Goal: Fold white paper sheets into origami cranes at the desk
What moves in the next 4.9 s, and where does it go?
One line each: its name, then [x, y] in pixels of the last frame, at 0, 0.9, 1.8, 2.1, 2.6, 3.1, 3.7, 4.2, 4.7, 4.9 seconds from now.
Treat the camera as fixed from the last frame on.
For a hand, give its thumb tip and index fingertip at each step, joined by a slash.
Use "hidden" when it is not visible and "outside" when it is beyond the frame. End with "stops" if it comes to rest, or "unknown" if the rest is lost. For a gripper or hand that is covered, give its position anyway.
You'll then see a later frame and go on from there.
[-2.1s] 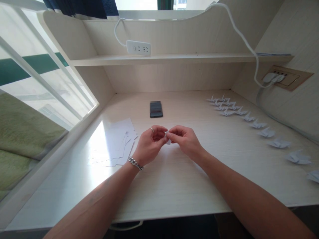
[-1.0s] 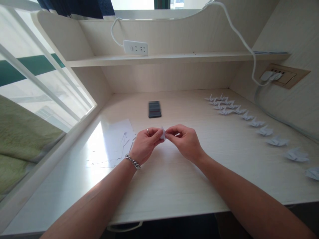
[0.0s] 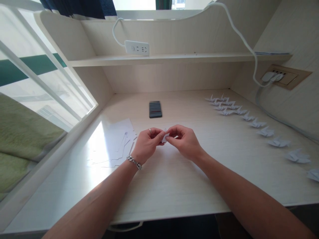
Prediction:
left hand: [168, 132]/[166, 135] [169, 136]/[166, 136] [167, 134]/[161, 129] [166, 133]/[160, 128] [166, 133]/[161, 129] [166, 132]/[159, 127] [167, 134]/[160, 127] [167, 134]/[160, 128] [168, 136]/[160, 128] [169, 138]/[160, 133]
right hand: [166, 137]/[166, 134] [170, 135]/[169, 139] [169, 135]/[164, 137] [167, 134]/[165, 135] [163, 134]/[166, 137] [167, 131]/[167, 134] [167, 134]/[168, 139] [169, 131]/[168, 136] stops

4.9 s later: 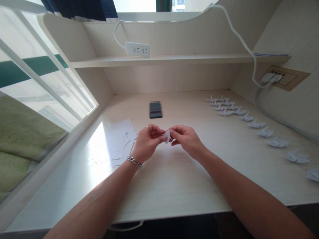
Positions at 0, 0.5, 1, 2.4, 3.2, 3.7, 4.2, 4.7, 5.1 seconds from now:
left hand: [169, 138]/[160, 133] [168, 138]/[166, 137] [167, 138]/[165, 136] unknown
right hand: [169, 130]/[167, 134] [167, 132]/[167, 135] [167, 133]/[164, 135] [169, 132]/[169, 133] [168, 135]/[171, 136] [167, 137]/[170, 142] [168, 138]/[171, 143] [169, 139]/[172, 144] [170, 138]/[173, 143]

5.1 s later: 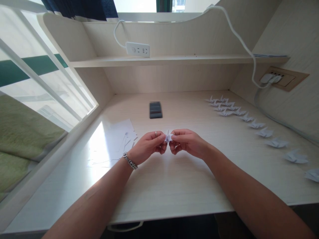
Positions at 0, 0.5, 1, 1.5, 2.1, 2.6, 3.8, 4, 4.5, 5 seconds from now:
white origami crane: [168, 137] [169, 139] [168, 133] [169, 135] [169, 134] [168, 133] [172, 129] [170, 132] [171, 130] [167, 126]
left hand: [167, 135]/[163, 145] [169, 136]/[166, 146] [164, 131]/[162, 140] [166, 134]/[163, 142] [166, 132]/[164, 142] [164, 131]/[160, 139] [156, 124]/[157, 134] [165, 131]/[163, 139] [160, 127]/[159, 136] [161, 127]/[158, 134]
right hand: [171, 138]/[173, 143] [169, 138]/[171, 145] [172, 131]/[171, 137] [171, 133]/[172, 141] [172, 130]/[172, 141] [175, 128]/[175, 137] [177, 124]/[182, 132] [175, 126]/[180, 134] [176, 126]/[182, 133] [175, 126]/[178, 130]

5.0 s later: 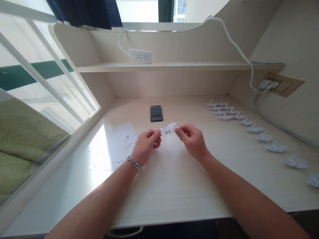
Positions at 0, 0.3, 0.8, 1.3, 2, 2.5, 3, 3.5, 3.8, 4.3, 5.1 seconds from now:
white origami crane: [168, 129] [170, 132] [175, 127] [199, 122] [227, 119] [227, 120] [226, 120] [228, 121] [230, 123] stops
left hand: [162, 130]/[159, 137] [165, 132]/[162, 140] [162, 132]/[159, 138] [166, 145]/[166, 149] [167, 145]/[166, 150] [166, 146]/[165, 150] [166, 145]/[165, 149] [166, 145]/[165, 149] [164, 142]/[163, 147] [139, 132]/[139, 136] [115, 145]/[105, 144]
right hand: [175, 129]/[178, 133] [169, 135]/[172, 136] [177, 129]/[178, 132] [202, 122]/[201, 124] [232, 121]/[229, 121] [233, 121]/[231, 122] [232, 122]/[230, 122] [231, 124]/[233, 124] [209, 127]/[210, 131] [175, 128]/[176, 133] [175, 132]/[178, 137]

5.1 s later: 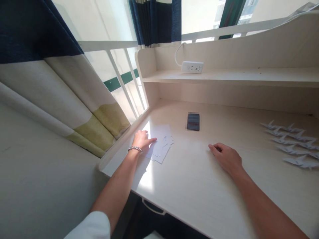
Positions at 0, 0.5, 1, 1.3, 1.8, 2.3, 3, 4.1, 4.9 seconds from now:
white square paper sheet: [155, 140] [154, 142] [162, 140] [186, 151] [199, 153] [203, 152] [203, 153] [209, 161] [208, 158]
white square paper sheet: hidden hidden hidden hidden [182, 144] [175, 144] [162, 138] stops
left hand: [156, 139]/[149, 136] [156, 139]/[149, 133] [157, 133]/[156, 137] [181, 143]/[180, 146] [185, 146]/[183, 136] [169, 136]/[168, 133] [199, 150]/[197, 147] [203, 165]/[205, 168] [201, 154]/[199, 154]
right hand: [211, 146]/[212, 151] [210, 146]/[212, 151] [208, 146]/[206, 149] [200, 149]/[198, 151] [209, 146]/[208, 148] [212, 148]/[211, 147] [213, 152]/[213, 146] [214, 173]/[213, 163] [219, 158]/[219, 162]

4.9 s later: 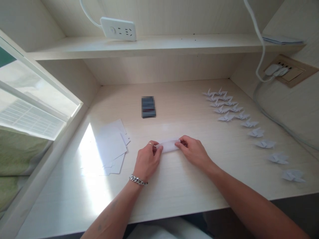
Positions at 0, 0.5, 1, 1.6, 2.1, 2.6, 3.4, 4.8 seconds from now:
left hand: [161, 147]/[160, 147] [159, 143]/[156, 140] [159, 143]/[154, 140] [159, 143]/[154, 141] [159, 143]/[155, 143] [159, 143]/[158, 144] stops
right hand: [177, 143]/[178, 146] [176, 142]/[177, 137] [176, 141]/[179, 143] [176, 141]/[180, 143] [176, 141]/[180, 143] [177, 141]/[180, 143] [177, 141]/[180, 143] [170, 152]/[164, 146]

